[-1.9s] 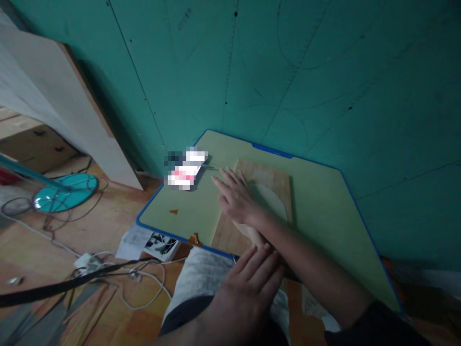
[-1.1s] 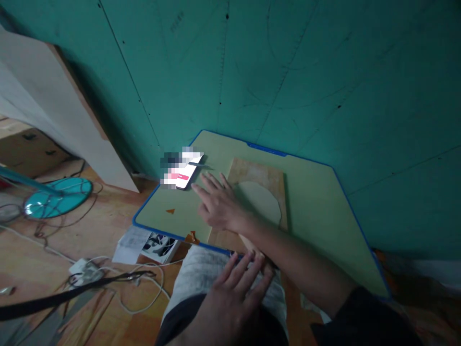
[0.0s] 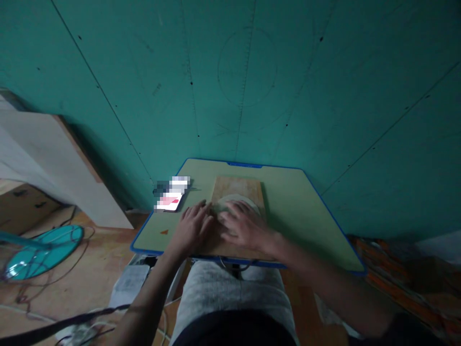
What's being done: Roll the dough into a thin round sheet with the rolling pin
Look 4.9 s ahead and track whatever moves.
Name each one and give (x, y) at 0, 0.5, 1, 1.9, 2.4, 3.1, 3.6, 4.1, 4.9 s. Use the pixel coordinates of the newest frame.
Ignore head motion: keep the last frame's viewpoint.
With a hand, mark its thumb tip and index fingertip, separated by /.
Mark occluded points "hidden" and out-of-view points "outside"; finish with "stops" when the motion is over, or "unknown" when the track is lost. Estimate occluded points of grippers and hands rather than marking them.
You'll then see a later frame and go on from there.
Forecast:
wooden rolling pin: (226, 229) (235, 212) (231, 236) (234, 224) (238, 218) (246, 201) (240, 208) (241, 204) (229, 210)
left hand: (208, 215)/(211, 204) (222, 198)/(222, 191) (222, 252)/(215, 224) (227, 227)/(222, 207) (227, 209)/(221, 196) (245, 176)/(238, 175) (237, 191)/(230, 186) (240, 185)/(231, 180) (223, 202)/(217, 192)
right hand: (222, 231)/(219, 216) (243, 200)/(244, 192) (245, 246)/(244, 222) (244, 224)/(245, 207) (245, 209)/(249, 199) (261, 186)/(263, 187) (249, 202)/(251, 198) (251, 195)/(250, 190) (240, 200)/(240, 192)

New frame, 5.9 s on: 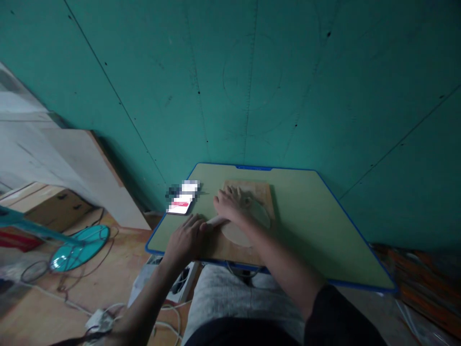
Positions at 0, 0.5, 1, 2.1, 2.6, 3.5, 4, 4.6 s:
wooden rolling pin: (215, 222) (227, 244) (220, 234) (246, 234) (236, 243) (258, 226) (325, 233) (333, 236)
left hand: (204, 223)/(206, 226) (232, 275)/(225, 242) (224, 250)/(215, 227) (261, 282)/(279, 263) (243, 289)/(257, 266) (250, 207)/(256, 204) (256, 217)/(260, 201) (258, 227)/(257, 205)
right hand: (215, 196)/(218, 195) (232, 227)/(229, 212) (221, 224)/(223, 209) (239, 211)/(236, 196) (204, 214)/(214, 200) (266, 264)/(256, 229) (338, 257)/(329, 237) (346, 260)/(337, 244)

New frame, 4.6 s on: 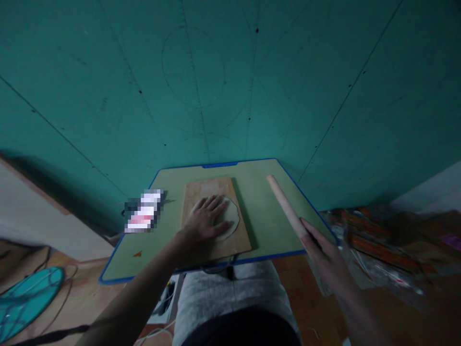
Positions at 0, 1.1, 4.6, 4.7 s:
wooden rolling pin: (291, 214) (254, 204) (257, 204) (259, 204)
left hand: (229, 223)/(227, 201) (227, 219)/(217, 203) (208, 232)/(204, 216) (209, 233)/(205, 217)
right hand: (301, 232)/(296, 220) (257, 218)/(254, 207) (256, 223)/(258, 210) (257, 222)/(258, 210)

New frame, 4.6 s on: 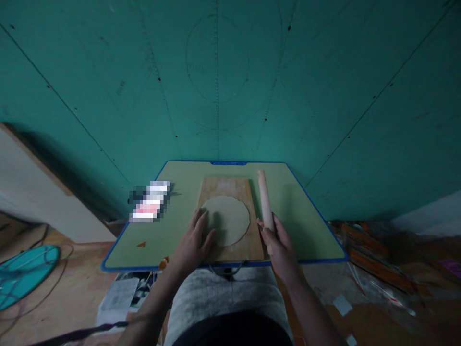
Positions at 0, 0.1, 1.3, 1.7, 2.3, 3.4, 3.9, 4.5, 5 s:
wooden rolling pin: (266, 208) (267, 208) (275, 207) (274, 208) (275, 205) (283, 205) stops
left hand: (213, 230)/(210, 213) (214, 231)/(210, 214) (131, 194)/(129, 207) (129, 190)/(124, 204) (122, 193)/(128, 199) (231, 231)/(229, 213) (232, 230)/(227, 214) (251, 236)/(248, 207) (247, 231)/(243, 207)
right hand: (264, 227)/(265, 213) (265, 226)/(265, 213) (276, 224)/(276, 213) (277, 224)/(276, 214) (278, 222)/(276, 211) (283, 222)/(280, 215) stops

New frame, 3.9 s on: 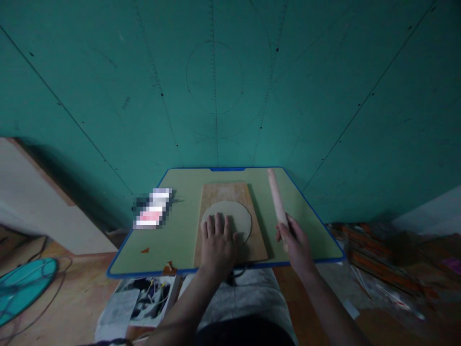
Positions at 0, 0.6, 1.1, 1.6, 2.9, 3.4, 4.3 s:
wooden rolling pin: (279, 208) (280, 207) (279, 206) (279, 207) (245, 214) (233, 218) (226, 216)
left hand: (233, 234)/(227, 219) (251, 240)/(247, 211) (247, 235)/(242, 212) (226, 210)/(227, 207) (244, 194)/(240, 185) (228, 211)/(222, 197) (220, 218)/(211, 202)
right hand: (279, 223)/(277, 218) (281, 223)/(278, 221) (280, 222)/(277, 219) (280, 224)/(276, 218) (252, 212)/(254, 202) (237, 220)/(246, 204) (233, 216)/(238, 199)

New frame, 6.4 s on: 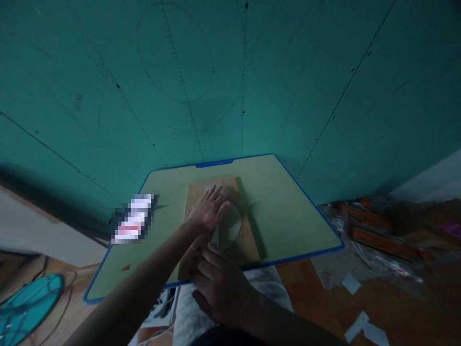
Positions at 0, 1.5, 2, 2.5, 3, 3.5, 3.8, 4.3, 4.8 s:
wooden rolling pin: (215, 237) (216, 227) (226, 251) (212, 220) (219, 253) (218, 245) (225, 226) (224, 221) (241, 221)
left hand: (229, 202)/(231, 192) (201, 237)/(205, 225) (231, 299)/(223, 260) (198, 207)/(194, 197) (196, 266)/(191, 242) (204, 257)/(192, 233) (215, 219)/(207, 203) (211, 204)/(209, 196) (240, 191)/(237, 185)
right hand: (192, 295)/(186, 274) (207, 193)/(210, 196) (226, 231)/(221, 215) (212, 192)/(209, 193) (210, 250)/(210, 228) (240, 245)/(237, 224) (238, 214)/(240, 203) (237, 210)/(235, 201) (247, 227)/(245, 212)

